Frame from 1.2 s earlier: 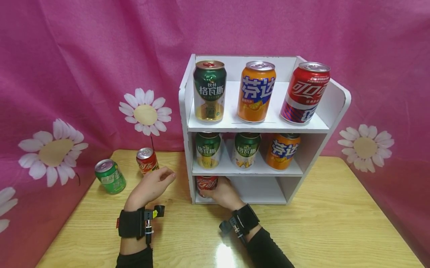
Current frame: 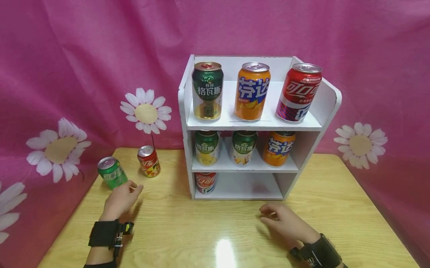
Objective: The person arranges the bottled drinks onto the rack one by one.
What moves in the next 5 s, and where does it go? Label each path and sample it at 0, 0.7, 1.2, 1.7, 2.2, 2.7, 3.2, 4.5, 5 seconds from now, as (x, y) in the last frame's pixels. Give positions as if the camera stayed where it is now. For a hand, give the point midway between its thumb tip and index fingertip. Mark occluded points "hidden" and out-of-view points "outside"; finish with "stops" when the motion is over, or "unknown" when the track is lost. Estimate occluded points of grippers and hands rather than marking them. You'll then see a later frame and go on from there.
green Sprite can: (112, 173) (113, 174) (113, 174) (113, 175) (114, 177) (127, 183) (163, 189) (237, 197) (241, 188)
left hand: (146, 184) (114, 171) (122, 168) (122, 169) (124, 170) (138, 175) (174, 180) (243, 193) (246, 183)
right hand: (260, 211) (277, 218) (276, 220) (276, 220) (275, 220) (275, 217) (274, 209) (264, 192) (266, 192)

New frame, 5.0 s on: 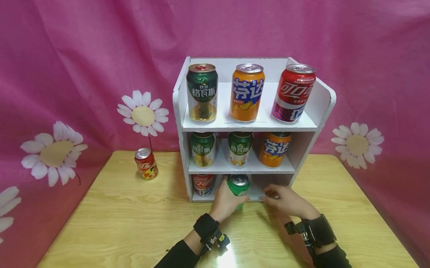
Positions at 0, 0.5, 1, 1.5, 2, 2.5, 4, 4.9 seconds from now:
left hand: (243, 184) (241, 178) (238, 176) stops

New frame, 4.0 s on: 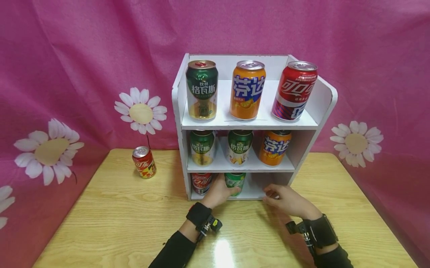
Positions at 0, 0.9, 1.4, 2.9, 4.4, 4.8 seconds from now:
red and yellow Coca-Cola can: (144, 162) (144, 162) (144, 162) (144, 162) (146, 173) (154, 187)
left hand: (237, 175) (236, 175) (237, 175) (191, 200) (154, 167) (163, 178)
right hand: (263, 193) (264, 193) (264, 193) (266, 200) (269, 203) (270, 203)

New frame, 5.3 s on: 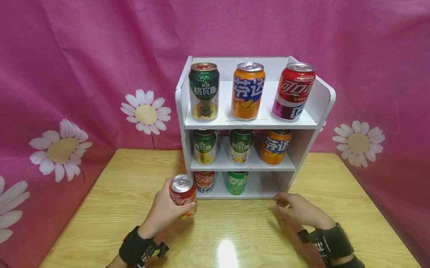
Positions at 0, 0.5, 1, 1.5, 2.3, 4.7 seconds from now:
red and yellow Coca-Cola can: (183, 197) (235, 206) (261, 198) (266, 188) (271, 181) hidden
left hand: (193, 188) (241, 200) (265, 194) (270, 183) (274, 173) unknown
right hand: (272, 201) (274, 201) (283, 198) (287, 196) (288, 194) unknown

